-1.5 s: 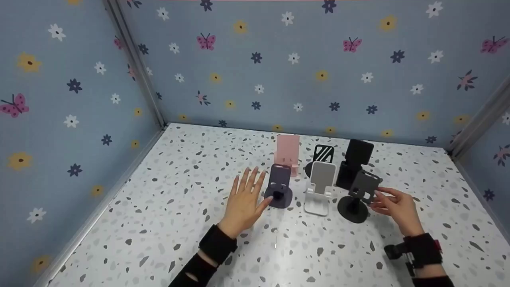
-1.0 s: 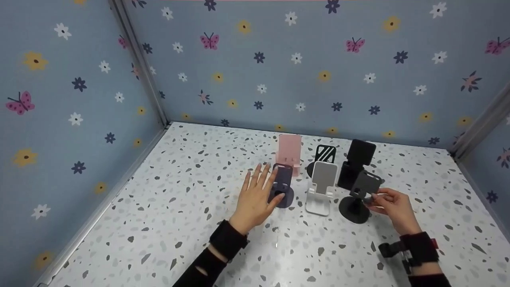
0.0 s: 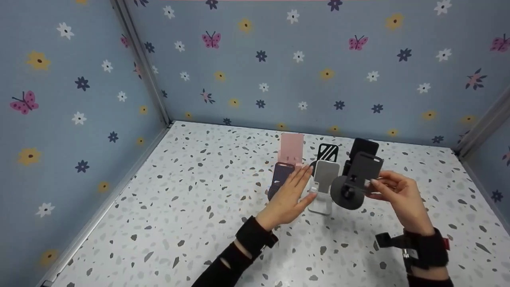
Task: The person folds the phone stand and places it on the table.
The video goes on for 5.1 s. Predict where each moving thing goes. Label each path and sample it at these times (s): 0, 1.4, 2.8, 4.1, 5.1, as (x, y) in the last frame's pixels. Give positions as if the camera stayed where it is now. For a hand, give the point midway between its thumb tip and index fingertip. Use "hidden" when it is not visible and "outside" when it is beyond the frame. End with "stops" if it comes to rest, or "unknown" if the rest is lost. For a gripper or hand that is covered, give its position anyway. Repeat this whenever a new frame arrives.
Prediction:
dark gray phone stand with round base: (356, 181) (330, 188) (332, 189) (328, 198) (329, 194)
left hand: (307, 177) (310, 191) (308, 184) (302, 177) (304, 177)
right hand: (363, 176) (338, 183) (340, 191) (331, 203) (333, 196)

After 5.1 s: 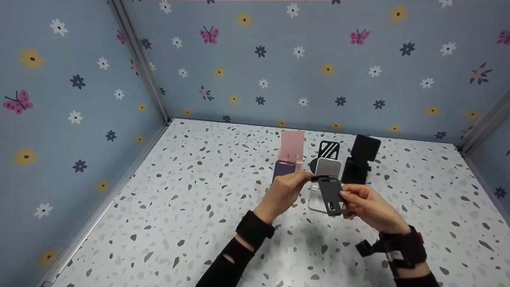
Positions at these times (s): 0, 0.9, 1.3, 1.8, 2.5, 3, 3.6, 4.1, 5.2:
dark gray phone stand with round base: (330, 193) (328, 192) (325, 189) (322, 188) (322, 188) (322, 188) (323, 188) (322, 191) (319, 194)
left hand: (305, 176) (302, 176) (302, 178) (301, 180) (303, 181) (304, 181) (306, 180) (312, 183) (311, 186)
right hand: (335, 195) (330, 196) (328, 194) (326, 192) (324, 190) (324, 189) (327, 179) (324, 185) (323, 191)

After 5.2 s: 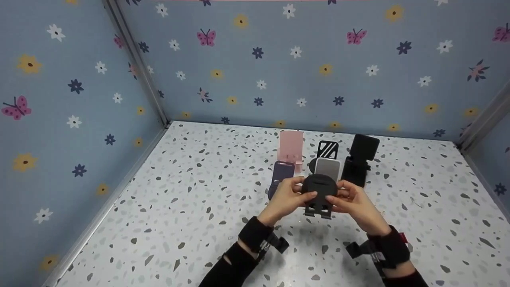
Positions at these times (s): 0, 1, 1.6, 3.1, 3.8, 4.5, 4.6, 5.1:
dark gray phone stand with round base: (319, 195) (333, 185) (369, 176) (394, 204) stops
left hand: (310, 186) (310, 177) (304, 168) (282, 170) (289, 171) (313, 178) unknown
right hand: (322, 191) (334, 180) (373, 172) (396, 199) (392, 190) (370, 157) (369, 155) (366, 151)

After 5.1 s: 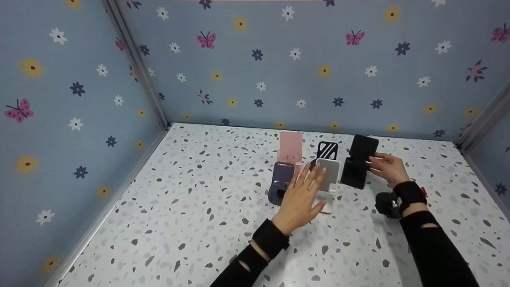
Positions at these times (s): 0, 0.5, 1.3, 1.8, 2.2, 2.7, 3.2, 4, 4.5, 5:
black phone stand with rectangular base: (359, 162) (359, 163) (374, 156) (365, 164) (350, 175) (342, 185) (341, 188) (344, 190) stops
left hand: (319, 181) (319, 181) (320, 178) (323, 178) (327, 183) (325, 193) (324, 197) (326, 198) stops
right hand: (366, 152) (364, 153) (382, 146) (375, 154) (357, 165) (348, 174) (342, 169) (340, 173) stops

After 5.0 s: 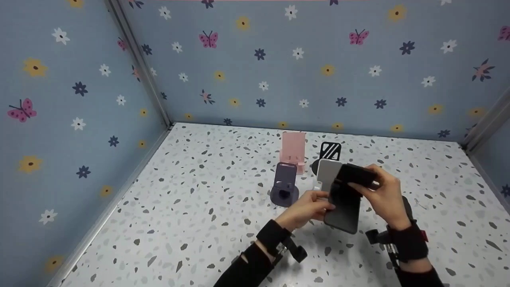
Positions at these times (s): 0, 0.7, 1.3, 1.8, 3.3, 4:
black phone stand with rectangular base: (347, 196) (344, 197) (340, 197) (339, 192) (328, 179) (330, 179)
left hand: (331, 201) (328, 196) (325, 191) (326, 184) (313, 173) (314, 175)
right hand: (347, 175) (346, 178) (337, 181) (335, 182) (335, 172) (337, 174)

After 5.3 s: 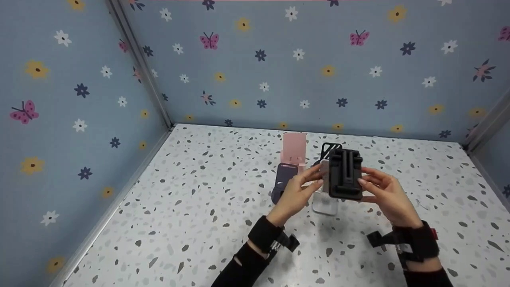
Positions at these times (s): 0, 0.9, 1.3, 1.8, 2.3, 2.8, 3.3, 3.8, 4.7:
black phone stand with rectangular base: (345, 175) (379, 181) (375, 187) (364, 196) (364, 199) (365, 200) (362, 205) stops
left hand: (316, 169) (287, 165) (278, 168) (271, 168) (271, 168) unknown
right hand: (351, 171) (384, 177) (382, 182) (370, 191) (370, 193) (369, 197) (372, 193) (356, 182) (332, 175)

